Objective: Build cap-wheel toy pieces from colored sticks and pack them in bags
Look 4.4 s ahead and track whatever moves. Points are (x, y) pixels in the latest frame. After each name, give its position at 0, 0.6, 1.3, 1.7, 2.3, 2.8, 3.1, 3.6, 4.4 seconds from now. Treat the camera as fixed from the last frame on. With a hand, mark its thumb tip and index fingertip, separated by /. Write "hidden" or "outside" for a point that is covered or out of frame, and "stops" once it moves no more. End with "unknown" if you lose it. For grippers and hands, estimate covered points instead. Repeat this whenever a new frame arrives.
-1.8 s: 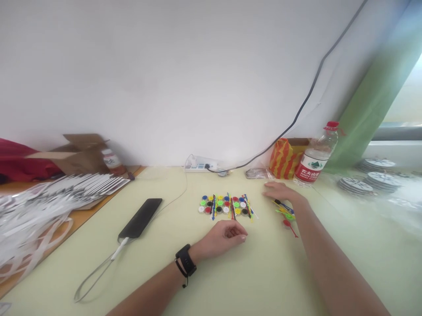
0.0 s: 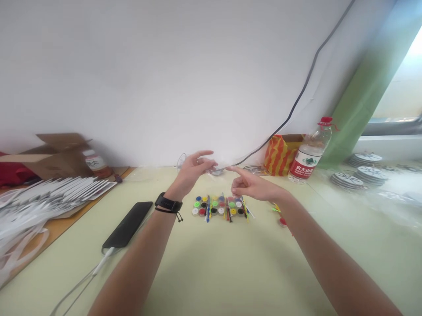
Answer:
clear plastic bag: (223, 178) (227, 177) (223, 172) (223, 163) (223, 175) (224, 174) (229, 177) (235, 182) (230, 184)
black stick with cap wheel: (274, 200) (274, 200) (274, 200) (274, 200) (274, 200) (274, 200) (274, 200) (274, 200) (274, 176)
left hand: (216, 162)/(214, 155) (214, 175)/(216, 165) (205, 149)/(206, 158) (208, 148)/(212, 156) (222, 156)/(233, 156) (223, 157)/(225, 148) (252, 205)/(256, 162) (236, 198)/(237, 171) (230, 199)/(233, 184)
right hand: (233, 192)/(225, 168) (248, 188)/(236, 169) (243, 168)/(246, 159) (247, 153)/(236, 165) (258, 168)/(219, 165) (263, 157)/(224, 163) (251, 155)/(223, 169) (256, 168)/(246, 178) (274, 171)/(271, 170)

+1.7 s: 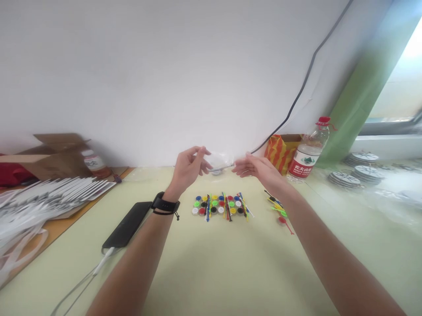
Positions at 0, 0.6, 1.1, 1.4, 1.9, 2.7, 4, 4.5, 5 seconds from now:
clear plastic bag: (222, 163) (222, 175) (223, 174) (228, 177) (234, 181) (230, 183) (230, 187) (229, 187) (228, 191)
black stick with cap wheel: (272, 198) (272, 198) (272, 198) (272, 198) (272, 198) (272, 175) hidden hidden hidden
blue stick with cap wheel: (288, 209) (288, 209) (288, 209) (288, 209) (288, 209) (288, 209) (286, 201) (261, 161) (235, 185)
left hand: (207, 148)/(211, 156) (221, 156)/(232, 156) (222, 157)/(224, 148) (250, 204)/(255, 162) (235, 198)/(236, 171) (229, 198)/(232, 184) (231, 192)/(238, 181) (231, 191)/(240, 182) (238, 197)/(246, 191)
right hand: (246, 153)/(235, 165) (257, 168)/(218, 165) (262, 157)/(223, 163) (250, 155)/(222, 169) (254, 168)/(245, 177) (272, 170)/(270, 170) (280, 194)/(278, 193) (272, 159)/(271, 155) (245, 183)/(239, 179)

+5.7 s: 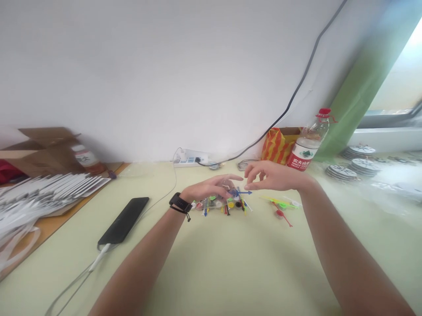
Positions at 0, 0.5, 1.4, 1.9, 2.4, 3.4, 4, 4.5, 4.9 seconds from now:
clear plastic bag: (226, 191) (226, 192) (224, 187) (226, 187) (233, 188) (232, 189) (237, 181) (242, 170) (241, 171)
blue stick with cap wheel: (235, 192) (233, 188) (223, 187) (233, 183) (231, 178) (229, 183) (233, 177) stops
green stick with cap wheel: (283, 205) (283, 205) (283, 205) (283, 205) (283, 205) (267, 153) (243, 186) stops
yellow stick with cap wheel: (276, 201) (276, 201) (276, 201) (276, 201) (276, 182) (278, 144) (248, 165) (252, 167) (249, 175)
left hand: (232, 197)/(245, 181) (237, 195)/(244, 183) (231, 171)/(239, 182) (232, 176)/(236, 189) (234, 184)/(238, 183) (238, 192)/(236, 191) (242, 188)/(241, 182) stops
right hand: (247, 191)/(249, 191) (246, 187)/(248, 190) (242, 182)/(244, 187) (261, 173)/(257, 170) (275, 204)/(272, 200) (277, 145)/(281, 147) (247, 161)/(252, 166) (251, 163)/(256, 166) (250, 164)/(252, 167)

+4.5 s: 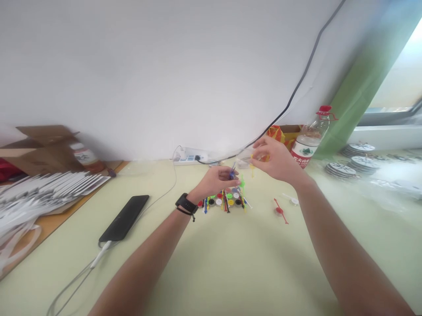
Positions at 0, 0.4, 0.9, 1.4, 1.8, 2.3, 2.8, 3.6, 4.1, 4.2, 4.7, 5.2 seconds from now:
clear plastic bag: (241, 169) (241, 169) (244, 169) (243, 171) (244, 167) (238, 173) (236, 179) (239, 193) stops
blue stick with cap wheel: (233, 174) (232, 174) (236, 169) (235, 176) (237, 171) (231, 178) (228, 184) (234, 188) (243, 179) (246, 177) (245, 179) (246, 183)
green stick with cap wheel: (242, 184) (242, 184) (245, 181) (243, 184) (248, 176) (243, 185) (236, 188) (242, 200) (242, 193) (242, 193) (240, 193) (237, 199)
yellow stick with cap wheel: (251, 165) (248, 173) (252, 181) (249, 182) (254, 173) (250, 185) (247, 188) (242, 193) (245, 195) (245, 195) (245, 192) (243, 197)
left hand: (242, 184)/(240, 178) (242, 184)/(240, 178) (241, 184)/(239, 172) (246, 199)/(247, 181) (240, 192)/(238, 163) (243, 194)/(242, 166) (246, 197)/(246, 187) (247, 204)/(248, 200) (246, 201)/(250, 188) (246, 199)/(249, 186) (246, 198)/(248, 186) (248, 192)/(248, 188)
right hand: (250, 161)/(255, 164) (249, 162)/(252, 165) (251, 162)/(254, 166) (255, 158)/(251, 159) (254, 156)/(250, 157) (248, 166)/(245, 169) (241, 165)/(241, 164) (239, 183)/(237, 174) (244, 169)/(244, 164) (245, 167)/(245, 163) (241, 169)/(243, 171) (247, 179)/(244, 176)

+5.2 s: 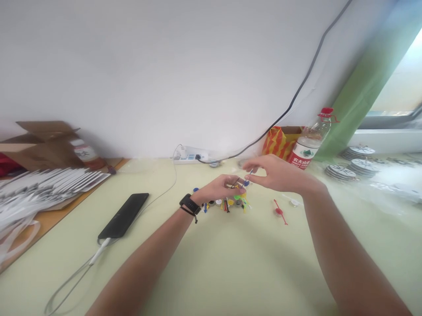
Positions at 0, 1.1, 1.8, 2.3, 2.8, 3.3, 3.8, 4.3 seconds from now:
blue stick with cap wheel: (247, 183) (247, 184) (250, 175) (251, 184) (248, 192) (249, 194) (250, 195) (244, 194)
green stick with cap wheel: (237, 198) (239, 202) hidden hidden hidden hidden hidden (248, 203)
left hand: (248, 192)/(248, 188) (248, 197)/(249, 191) (246, 199)/(247, 188) (247, 199)/(249, 189) (247, 198)/(249, 190) (248, 200)/(249, 193) (248, 200)/(250, 192) (247, 204)/(249, 192)
right hand: (248, 179)/(245, 175) (246, 180)/(251, 183) (251, 175)/(257, 179) (257, 177)/(256, 177) (258, 180)/(258, 184) (251, 191)/(247, 192) (253, 185)/(250, 188) (251, 167)/(249, 168)

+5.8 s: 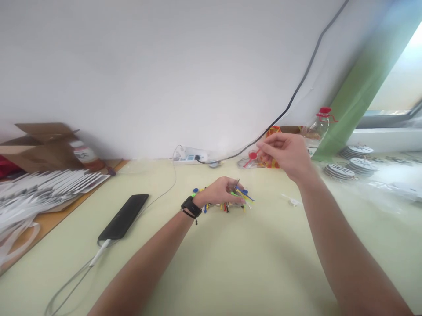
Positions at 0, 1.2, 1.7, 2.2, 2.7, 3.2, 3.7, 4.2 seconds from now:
red stick with cap wheel: (253, 156) (246, 191) (251, 178) (246, 182) (240, 187) (238, 192) (242, 184) (240, 190)
right hand: (257, 144)/(261, 148) (245, 196)/(256, 204) (252, 168)/(261, 182) (252, 177)/(247, 180) (251, 178)/(247, 179) (250, 187)/(247, 186) (251, 175)/(255, 178) (252, 176)/(248, 172)

